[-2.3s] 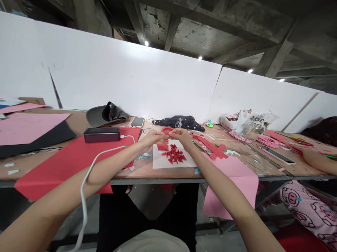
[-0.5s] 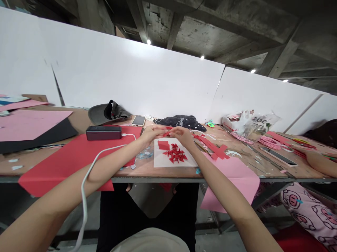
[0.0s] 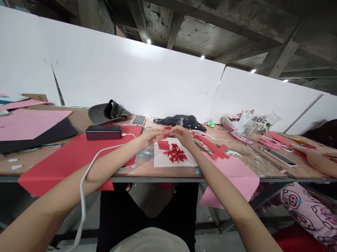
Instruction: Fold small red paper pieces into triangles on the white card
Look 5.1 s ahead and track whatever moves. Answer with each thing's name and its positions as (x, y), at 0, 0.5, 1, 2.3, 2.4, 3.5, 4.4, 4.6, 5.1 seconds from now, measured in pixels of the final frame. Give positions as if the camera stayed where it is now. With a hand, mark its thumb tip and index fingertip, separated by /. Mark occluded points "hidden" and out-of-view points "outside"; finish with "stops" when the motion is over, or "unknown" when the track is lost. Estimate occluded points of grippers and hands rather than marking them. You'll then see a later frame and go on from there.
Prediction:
left hand: (167, 133)/(168, 131) (170, 138)/(170, 134) (169, 140)/(170, 139) (169, 133)/(169, 133) (169, 133)/(168, 133) (170, 136)/(170, 134) (168, 134)/(169, 132) (168, 134)/(168, 132) (170, 135)/(170, 130)

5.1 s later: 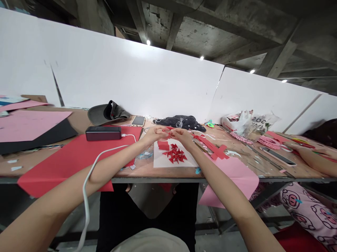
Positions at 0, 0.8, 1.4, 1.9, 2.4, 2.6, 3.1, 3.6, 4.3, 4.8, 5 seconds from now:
small red paper piece: hidden hidden hidden hidden hidden (162, 142) (164, 137) (167, 133) stops
left hand: (169, 136)/(170, 131) (168, 138)/(169, 136) (168, 136)/(169, 133) (170, 138)/(171, 134) (169, 140)/(171, 136) (165, 148)/(165, 146) (166, 144)/(163, 139) (168, 136)/(167, 136) (167, 136)/(168, 137) (169, 137)/(168, 140) (169, 139)/(168, 141)

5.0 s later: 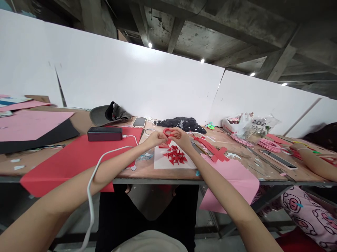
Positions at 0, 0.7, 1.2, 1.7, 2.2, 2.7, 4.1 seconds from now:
left hand: (170, 140)/(169, 143) (168, 134)/(169, 135) (169, 138)/(169, 136) (171, 138)/(171, 136) (170, 136)/(170, 138) (170, 135)/(170, 139) (168, 135)/(169, 135)

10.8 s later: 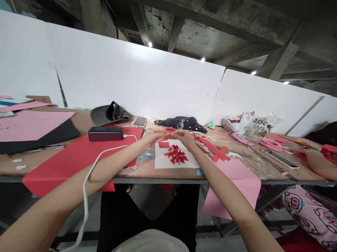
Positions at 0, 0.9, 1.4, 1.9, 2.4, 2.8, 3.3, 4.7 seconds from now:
left hand: (169, 135)/(170, 133) (168, 136)/(169, 135) (169, 142)/(172, 137) (169, 140)/(170, 138) (169, 134)/(169, 132) (171, 134)/(170, 134) (171, 136)/(171, 136) (171, 137)/(171, 139)

